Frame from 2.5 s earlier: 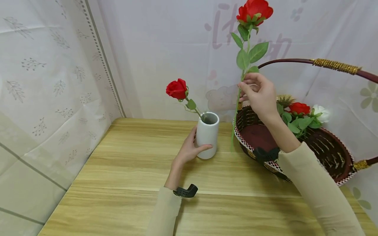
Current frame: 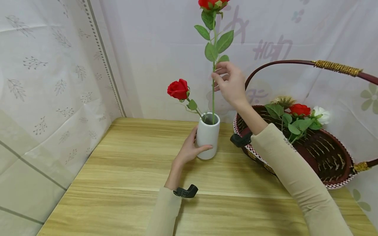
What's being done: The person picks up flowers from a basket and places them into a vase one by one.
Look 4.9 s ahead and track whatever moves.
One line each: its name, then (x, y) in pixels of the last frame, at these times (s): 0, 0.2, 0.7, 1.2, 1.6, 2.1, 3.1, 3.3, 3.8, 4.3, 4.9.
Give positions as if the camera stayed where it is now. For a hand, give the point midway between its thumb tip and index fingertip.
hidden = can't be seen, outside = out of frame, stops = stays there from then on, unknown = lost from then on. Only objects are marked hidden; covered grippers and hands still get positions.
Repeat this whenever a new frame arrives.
long-stemmed red rose: (214, 47) (211, 51) (205, 59) (200, 67) (198, 72) (196, 76) (195, 79) stops
right hand: (208, 70) (206, 74) (202, 82) (199, 92) (198, 98) (198, 104) (198, 109) (198, 110) (201, 113) stops

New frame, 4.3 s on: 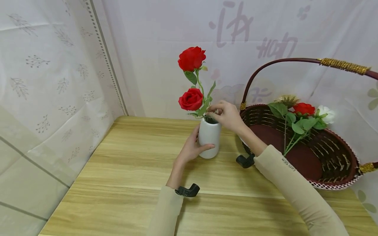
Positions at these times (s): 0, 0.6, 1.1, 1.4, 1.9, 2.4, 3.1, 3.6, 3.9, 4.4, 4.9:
right hand: (203, 113) (206, 113) (210, 112) (214, 114) (221, 117) (233, 119) (254, 116) (272, 112) (287, 109) (302, 111) (310, 116)

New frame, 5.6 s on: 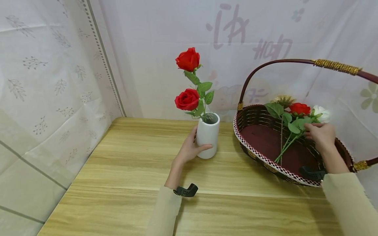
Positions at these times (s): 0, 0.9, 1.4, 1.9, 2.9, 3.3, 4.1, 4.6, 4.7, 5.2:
white rose: (312, 121) (312, 121) (309, 123) (308, 123) (308, 119) (308, 112) (299, 103) (286, 105) (284, 105) (272, 105)

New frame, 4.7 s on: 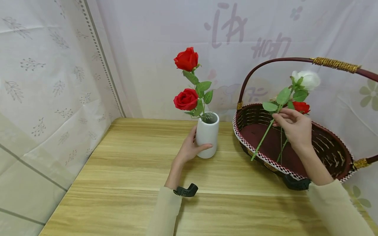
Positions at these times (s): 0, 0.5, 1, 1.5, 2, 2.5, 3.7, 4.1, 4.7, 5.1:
white rose: (283, 104) (271, 104) (261, 102) (254, 94) (249, 76) (249, 62) (238, 64) (231, 71) (219, 78) (215, 80)
right hand: (272, 114) (261, 115) (251, 115) (244, 107) (239, 91) (236, 77) (223, 80) (217, 87) (210, 97) (207, 101)

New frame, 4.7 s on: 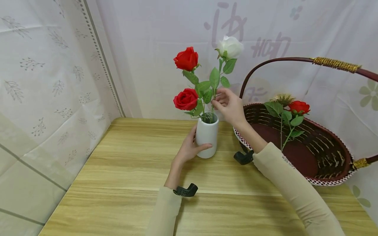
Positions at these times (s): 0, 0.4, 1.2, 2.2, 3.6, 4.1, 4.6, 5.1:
white rose: (219, 77) (215, 80) (210, 84) (208, 84) (212, 86) stops
right hand: (209, 97) (207, 101) (203, 105) (204, 107) (211, 111) (223, 112) (240, 112) (257, 111)

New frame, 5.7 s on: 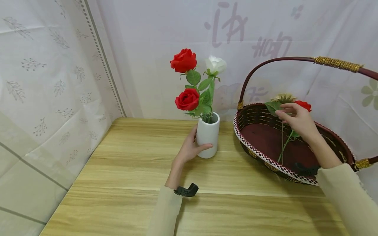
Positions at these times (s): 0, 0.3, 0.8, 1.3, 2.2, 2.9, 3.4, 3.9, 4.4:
pale yellow sunflower: (282, 109) (282, 109) (282, 109) (282, 109) (282, 114) (288, 110) (298, 103) (304, 95) (305, 90)
right hand: (275, 109) (279, 108) (284, 112) (283, 120) (279, 126) (284, 123) (289, 113) (293, 104) (293, 100)

